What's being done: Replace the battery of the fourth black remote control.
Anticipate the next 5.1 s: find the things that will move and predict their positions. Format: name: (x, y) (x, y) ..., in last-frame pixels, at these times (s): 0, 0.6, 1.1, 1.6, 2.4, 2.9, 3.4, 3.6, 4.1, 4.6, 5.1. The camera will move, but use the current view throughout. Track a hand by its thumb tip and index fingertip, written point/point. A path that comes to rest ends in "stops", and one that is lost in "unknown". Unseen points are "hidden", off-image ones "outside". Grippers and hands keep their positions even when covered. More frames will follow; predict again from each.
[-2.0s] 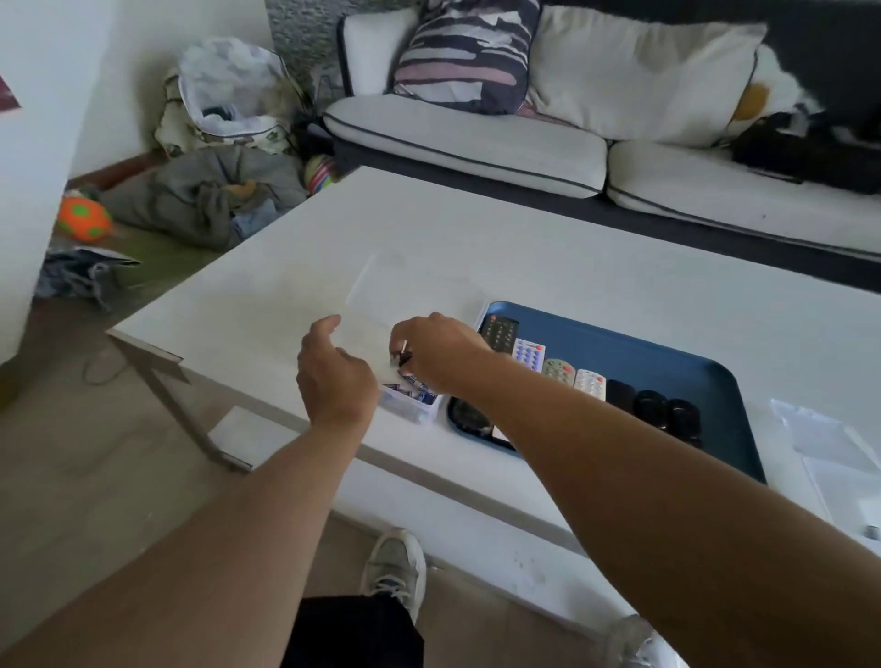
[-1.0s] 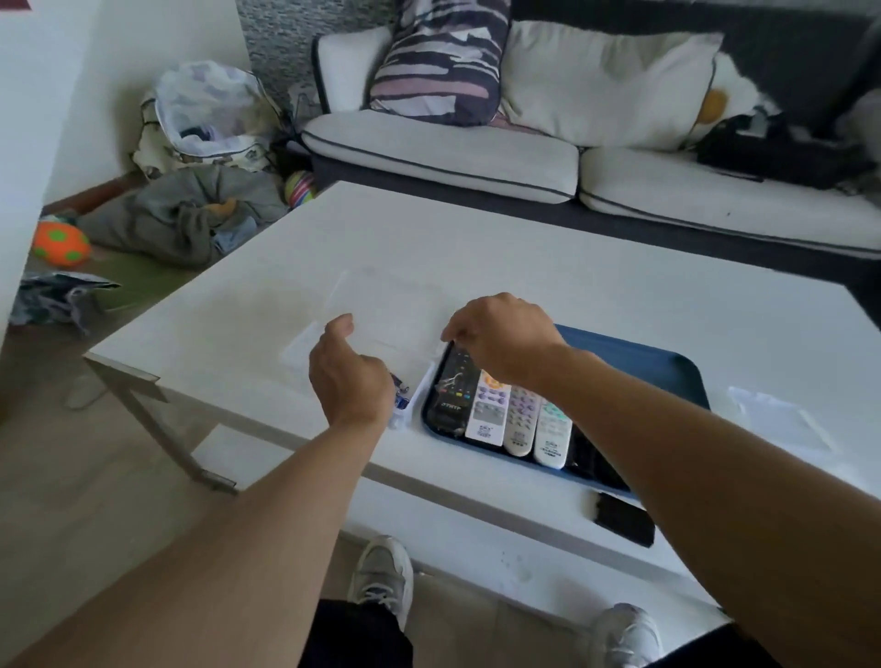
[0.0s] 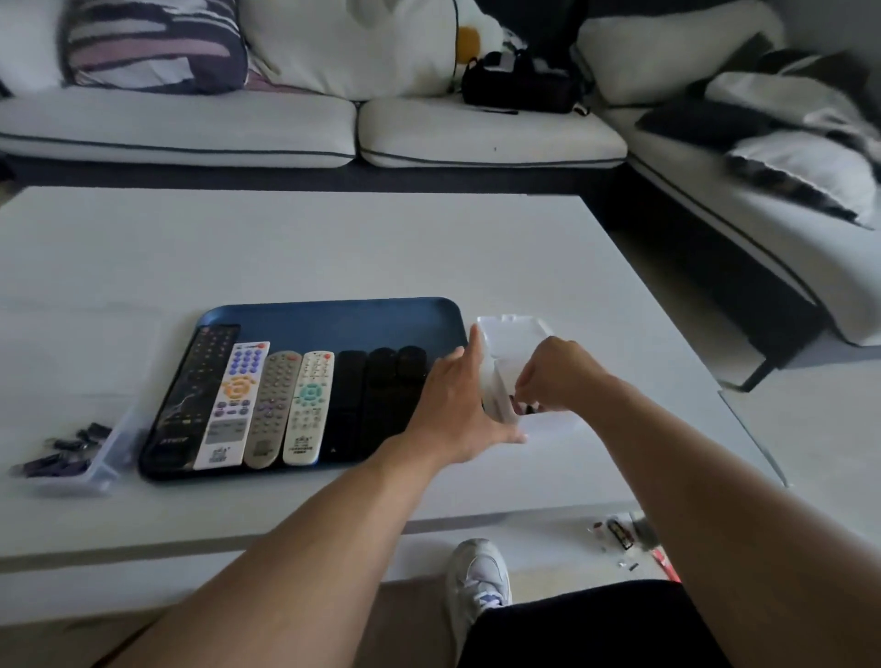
flat black remote control: (346, 405) (346, 405) (346, 405) (346, 405) (346, 405) (346, 405) (346, 405) (346, 405) (332, 408) (277, 354) (283, 359)
small clear plastic box: (520, 375) (537, 365) (539, 362) (548, 362) (538, 371) (526, 365) stops
copper and black battery: hidden hidden hidden hidden hidden (467, 377) hidden hidden hidden hidden (301, 385)
copper and black battery: hidden hidden hidden hidden hidden (474, 378) hidden hidden hidden hidden (338, 395)
left hand: (533, 437)/(473, 319) (537, 434)/(499, 313) (535, 433)/(499, 316) (535, 435)/(507, 324) (535, 421)/(490, 316) (380, 363)/(354, 308) (248, 377)/(248, 351) (245, 376)/(249, 354) (281, 371)/(289, 389) (275, 348)/(300, 362) (270, 351)/(308, 377)
right hand: (531, 397)/(532, 399) (521, 398)/(538, 400) (521, 397)/(529, 398) (543, 400)/(540, 403) (538, 363)/(520, 354) (448, 368)/(429, 359) (331, 462)/(337, 447) (337, 445)/(343, 448) (324, 456)/(342, 441) (275, 416)/(277, 411) (297, 363)/(281, 370)

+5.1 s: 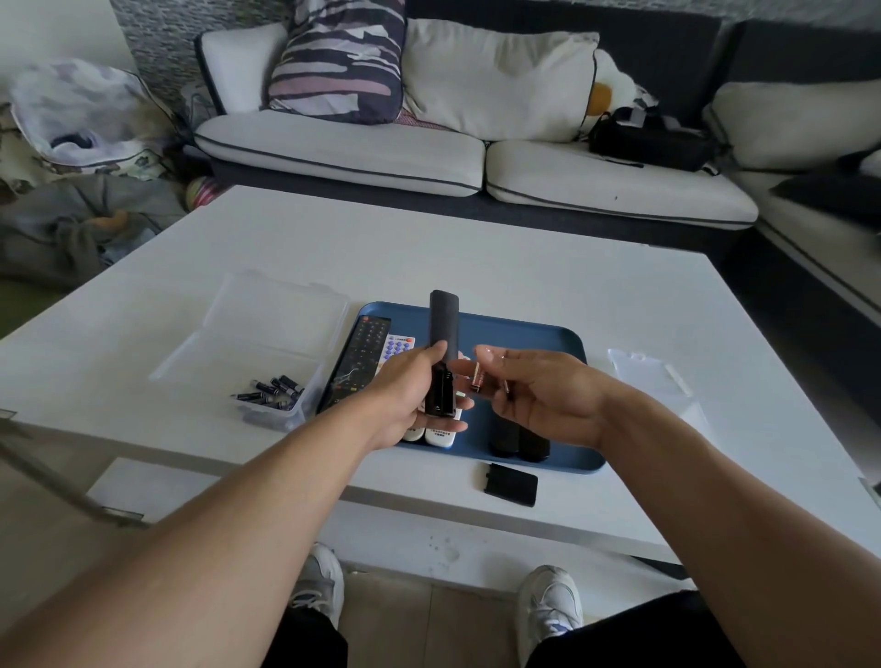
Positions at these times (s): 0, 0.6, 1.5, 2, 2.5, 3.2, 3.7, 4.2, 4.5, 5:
flat black remote control: (442, 353) (455, 351) (462, 355) (448, 342) (445, 337) (430, 333) (443, 338) (463, 356) (438, 355) (430, 358)
copper and black battery: (476, 375) (463, 369) (463, 390) (461, 378) (466, 372) (469, 360) (473, 374) (477, 398) (459, 393) (454, 390)
copper and black battery: (505, 390) hidden hidden (504, 342) (491, 347) (483, 350) (484, 366) (488, 393) (469, 389) (463, 384)
left hand: (443, 344)/(466, 371) (449, 344)/(479, 369) (470, 365)/(490, 365) (460, 356)/(469, 351) (464, 351)/(466, 346) (470, 344)/(467, 343) (475, 354)/(469, 350) (487, 383)/(478, 370) (465, 372)/(459, 365) (454, 367)/(448, 363)
right hand: (479, 356)/(459, 360) (464, 353)/(476, 350) (486, 338)/(501, 352) (504, 351)/(500, 345) (489, 357)/(489, 348) (488, 349)/(485, 349) (485, 382)/(503, 377) (485, 414)/(517, 402) (495, 469)/(515, 459) (496, 518)/(510, 477)

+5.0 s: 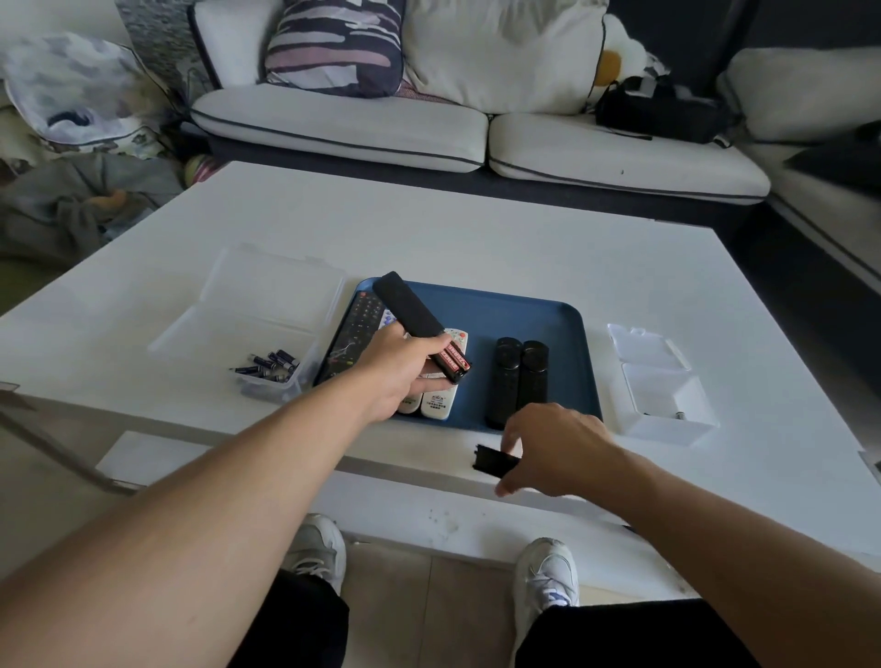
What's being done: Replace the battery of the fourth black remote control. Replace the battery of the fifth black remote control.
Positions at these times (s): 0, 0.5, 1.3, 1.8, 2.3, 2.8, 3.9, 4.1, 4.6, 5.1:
flat black remote control: (421, 326) (433, 311) (419, 305) (500, 341) (478, 370) (464, 388) stops
short black battery cover: (497, 463) (470, 349) (469, 337) hidden hidden hidden hidden hidden hidden hidden
rounded black remote control: (504, 383) (504, 383) (504, 383) (504, 383) (504, 383) (504, 383) (513, 329) (489, 307) (401, 286) (376, 288)
left hand: (449, 339)/(443, 336) (458, 335)/(453, 330) (453, 316)/(456, 323) (445, 400)/(442, 351) (452, 401)/(443, 356) (472, 398)/(475, 355) (532, 395)/(497, 352) (500, 361)/(494, 357) (436, 314)/(430, 304) (417, 312)/(418, 313)
right hand: (489, 486)/(505, 448) (442, 357)/(473, 338) (467, 332)/(463, 342) (500, 343)/(503, 338) (468, 408)/(462, 392) (519, 357)/(520, 336) (507, 318)/(520, 292) (488, 276)/(496, 258) (462, 316)/(458, 343) (446, 315)/(442, 336)

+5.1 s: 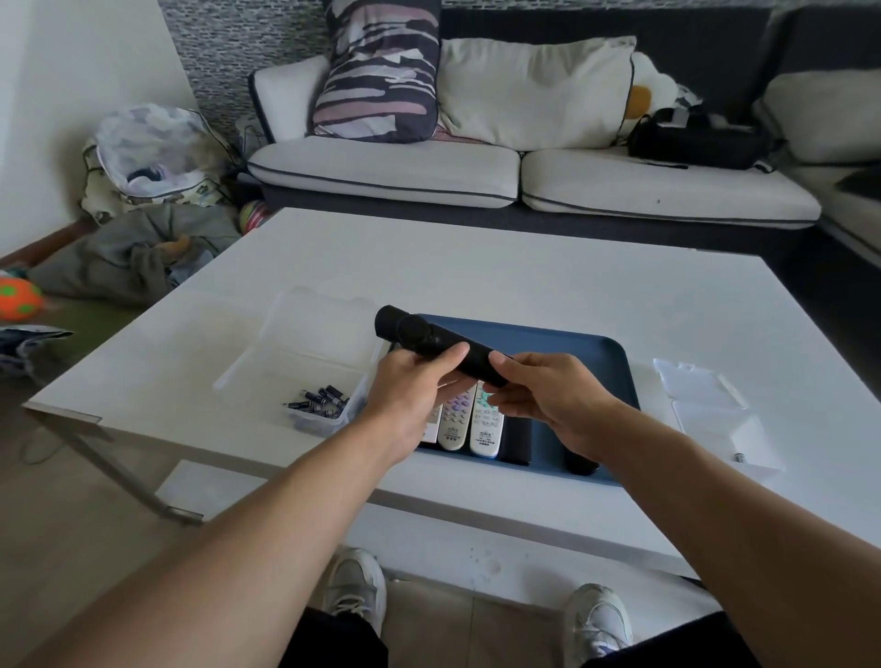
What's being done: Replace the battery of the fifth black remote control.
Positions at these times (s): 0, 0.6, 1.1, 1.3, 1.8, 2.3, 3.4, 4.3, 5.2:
rounded black remote control: (443, 346) (434, 358) (413, 362) (400, 372) (455, 366) (468, 364) (459, 371) (452, 369) (447, 379)
long black battery cover: (480, 362) (474, 377) (490, 398) (505, 479) (525, 497) stops
dark blue battery: hidden hidden (441, 394) (419, 410) (452, 406) (457, 407) hidden hidden hidden
dark blue battery: hidden hidden (448, 390) (427, 407) (462, 405) (467, 409) hidden hidden hidden
left hand: (462, 351)/(463, 353) (446, 351)/(446, 359) (414, 333)/(430, 347) (408, 338)/(421, 359) (454, 339)/(480, 357) (466, 335)/(496, 348) (466, 347)/(480, 372) (456, 344)/(478, 365) (455, 357)/(469, 384)
right hand: (491, 355)/(487, 375) (475, 396)/(466, 367) (506, 424)/(500, 412) (521, 501)/(514, 466) (527, 514)/(546, 479) (470, 431)/(469, 382) (450, 409)/(466, 394) (443, 417)/(433, 408) (454, 432)/(439, 422)

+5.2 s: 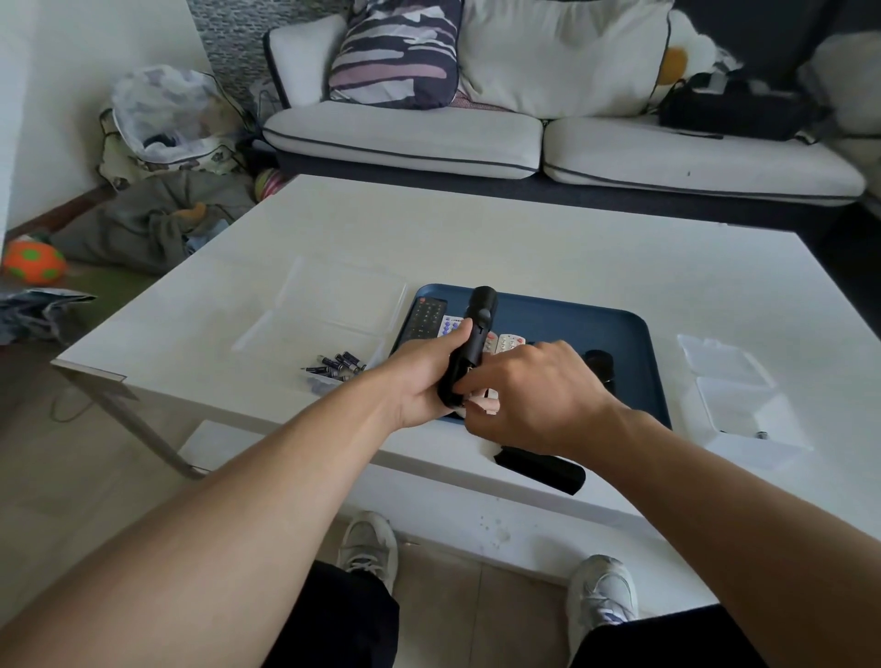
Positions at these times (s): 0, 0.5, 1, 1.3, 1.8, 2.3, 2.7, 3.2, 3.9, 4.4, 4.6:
rounded black remote control: (468, 346) (449, 322) (443, 331) (434, 336) (565, 362) (565, 384) stops
dark blue battery: hidden (529, 350) hidden hidden hidden hidden (588, 440) (379, 347) hidden hidden hidden
dark blue battery: hidden (536, 362) hidden hidden hidden hidden (595, 443) (387, 349) hidden hidden hidden
left hand: (475, 324)/(489, 352) (441, 304)/(470, 312) (430, 312)/(460, 321) (426, 318)/(449, 328) (465, 333)/(471, 342) (484, 343)/(487, 348) (473, 335)/(477, 342) (263, 311)/(276, 314) (182, 341)/(226, 340) (213, 329)/(258, 331) (279, 302)/(322, 312)
right hand: (474, 398)/(458, 388) (525, 328)/(516, 332) (442, 401)/(453, 382) (443, 387)/(446, 372) (552, 395)/(568, 389) (573, 435)/(567, 429) (553, 450)/(543, 441) (376, 357)/(378, 349) (290, 358)/(271, 364) (318, 332)/(306, 339) (386, 313)/(375, 317)

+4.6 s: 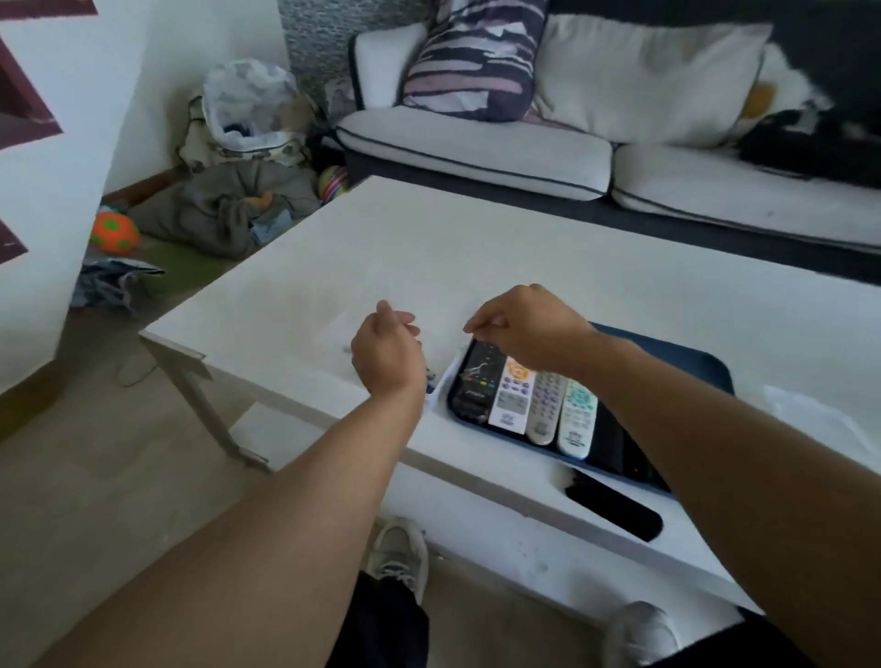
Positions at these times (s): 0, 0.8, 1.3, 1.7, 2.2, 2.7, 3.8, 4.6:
small clear plastic box: (826, 434) (826, 434) outside outside (874, 461) outside (857, 456) (880, 464)
pair of purple batteries: hidden hidden (859, 522) (859, 522) (832, 503) outside (865, 481) hidden
left hand: (378, 305)/(417, 320) (848, 504)/(804, 406) (832, 528)/(853, 400) (835, 530)/(860, 412) (849, 534)/(838, 402) (842, 531)/(847, 409) (830, 510)/(803, 396) (619, 369)/(604, 336)
right hand: (479, 328)/(466, 331) (867, 506)/(858, 491) outside/(863, 481) outside/(855, 495) (863, 513)/(847, 499) outside (874, 458)/(880, 468) (672, 467)/(671, 465)

